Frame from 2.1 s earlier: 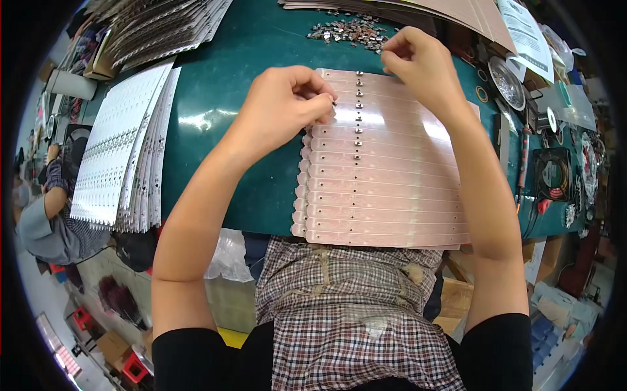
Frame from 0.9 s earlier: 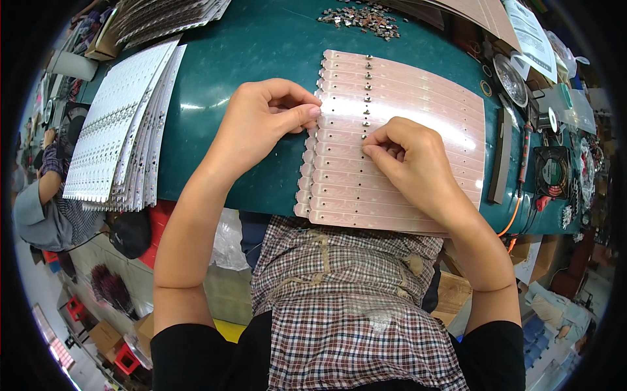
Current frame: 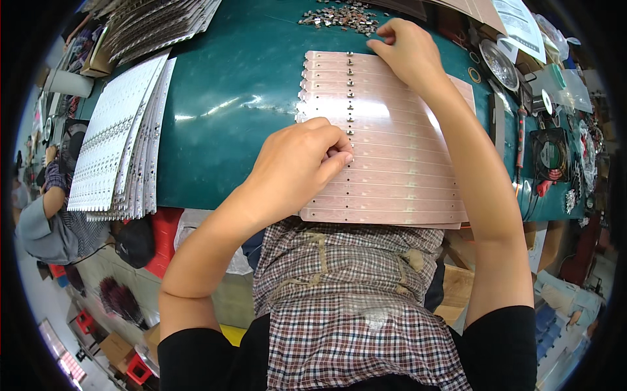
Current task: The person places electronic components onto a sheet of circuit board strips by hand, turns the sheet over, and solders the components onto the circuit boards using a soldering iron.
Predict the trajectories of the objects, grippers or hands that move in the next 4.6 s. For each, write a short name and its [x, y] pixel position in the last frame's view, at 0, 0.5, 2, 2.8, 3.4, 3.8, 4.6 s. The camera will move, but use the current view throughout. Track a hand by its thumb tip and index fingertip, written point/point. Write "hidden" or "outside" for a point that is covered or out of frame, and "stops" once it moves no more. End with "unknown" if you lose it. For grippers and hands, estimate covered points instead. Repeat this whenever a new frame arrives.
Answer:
left hand: [346, 157]/[341, 150] [345, 152]/[336, 148] [313, 89]/[306, 84] [330, 21]/[320, 17] [309, 32]/[301, 29] [318, 35]/[309, 35] [290, 30]/[291, 37]
right hand: [375, 41]/[382, 34] [379, 31]/[386, 29] [361, 168]/[365, 165] [357, 178]/[360, 172] [345, 26]/[349, 23] [367, 26]/[371, 30] [361, 178]/[365, 175]

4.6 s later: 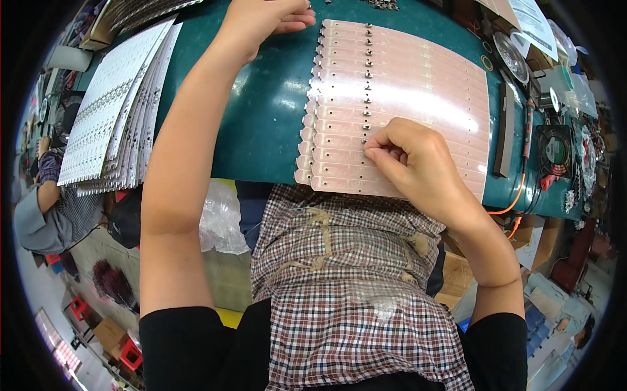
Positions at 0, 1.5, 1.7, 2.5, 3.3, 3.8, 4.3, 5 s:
left hand: [305, 1]/[305, 8] [356, 159]/[351, 154] [354, 165]/[353, 163] [327, 56]/[322, 47] outside [324, 84]/[320, 82] [320, 129]/[319, 126] [315, 131]/[314, 128]
right hand: [374, 153]/[378, 151] [412, 98]/[412, 92] [421, 61]/[422, 52] outside/[412, 6] [374, 177]/[378, 175] [374, 171]/[378, 167] [372, 174]/[377, 166] [426, 157]/[432, 149]

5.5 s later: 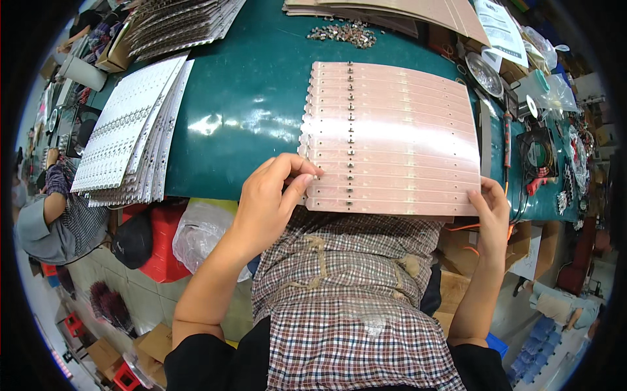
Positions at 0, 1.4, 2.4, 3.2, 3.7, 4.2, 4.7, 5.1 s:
pink circuit board sheet: [392, 137] hidden [393, 10] [393, 10] [393, 10] [393, 10] hidden hidden
bright pink foam pad: hidden [380, 255] [511, 114] [439, 73] [444, 73] stops
left hand: [305, 175]/[306, 172] [365, 78]/[363, 76] [363, 77]/[364, 69] [365, 83]/[366, 78] [364, 78]/[362, 73] [350, 74]/[343, 73] [351, 75]/[345, 73] [353, 79]/[348, 76]
right hand: [472, 186]/[475, 176] [420, 276]/[402, 249] [529, 133]/[533, 125] [475, 95]/[462, 85] [386, 41]/[389, 40] [401, 60]/[393, 62] [404, 91]/[395, 93] [393, 86]/[389, 89]

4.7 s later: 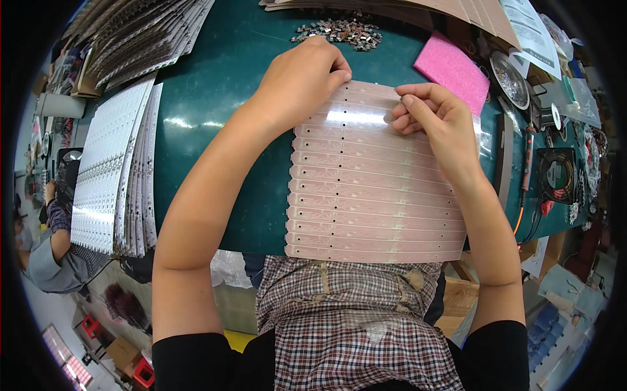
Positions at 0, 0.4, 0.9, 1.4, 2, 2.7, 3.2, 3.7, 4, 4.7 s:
left hand: [345, 74]/[337, 70] [348, 79]/[341, 75] [373, 59]/[367, 52] [362, 41]/[357, 35] [325, 62]/[323, 57] [338, 105]/[336, 103] [342, 108]/[339, 103] [341, 101]/[337, 99] stops
right hand: [408, 95]/[397, 94] [395, 89]/[390, 89] [417, 65]/[414, 65] [365, 93]/[366, 91] [358, 87]/[359, 85] [366, 76]/[366, 70] [356, 85]/[359, 81] [372, 54]/[374, 46] [364, 42]/[371, 37] [406, 62]/[400, 56]

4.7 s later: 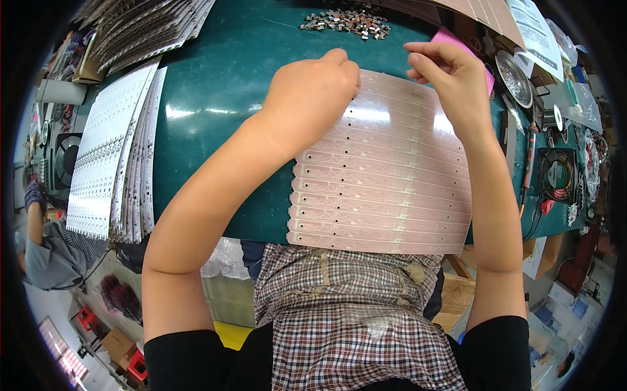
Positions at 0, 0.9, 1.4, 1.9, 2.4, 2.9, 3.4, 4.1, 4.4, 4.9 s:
left hand: [350, 88]/[343, 83] [373, 38]/[369, 31] [347, 27]/[334, 31] [313, 54]/[312, 56] [329, 90]/[322, 91] [349, 106]/[343, 100] [352, 108]/[345, 104] [344, 108]/[342, 101] [329, 25]/[319, 21] [336, 18]/[326, 19]
right hand: [413, 54]/[407, 48] [367, 101]/[369, 100] [361, 101]/[365, 97] [363, 100]/[365, 97] [359, 104]/[362, 100] [381, 83]/[382, 79] [397, 50]/[397, 48] [385, 31]/[390, 28] [401, 52]/[396, 50] [362, 124]/[365, 121]

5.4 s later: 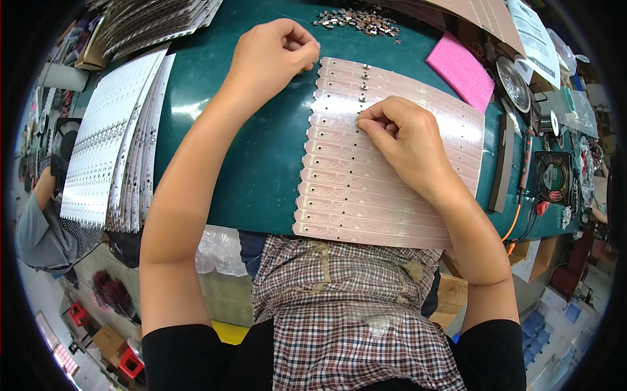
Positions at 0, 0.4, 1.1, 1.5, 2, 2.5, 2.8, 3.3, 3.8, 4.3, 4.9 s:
left hand: [314, 46]/[307, 48] [329, 89]/[325, 90] [353, 128]/[347, 123] [352, 133]/[348, 127] [349, 133]/[348, 125] [325, 65]/[321, 59] [325, 28]/[320, 24] [333, 35]/[323, 32] [345, 157]/[339, 151] [347, 150]/[341, 145] [346, 159]/[346, 157]
right hand: [367, 125]/[369, 120] [362, 127]/[365, 121] [399, 41]/[407, 41] [415, 62]/[413, 56] [364, 146]/[366, 141] [364, 150]/[366, 145] [361, 154]/[364, 150] [397, 50]/[396, 45] [372, 28]/[379, 26] [381, 22]/[387, 24] [410, 57]/[404, 50]

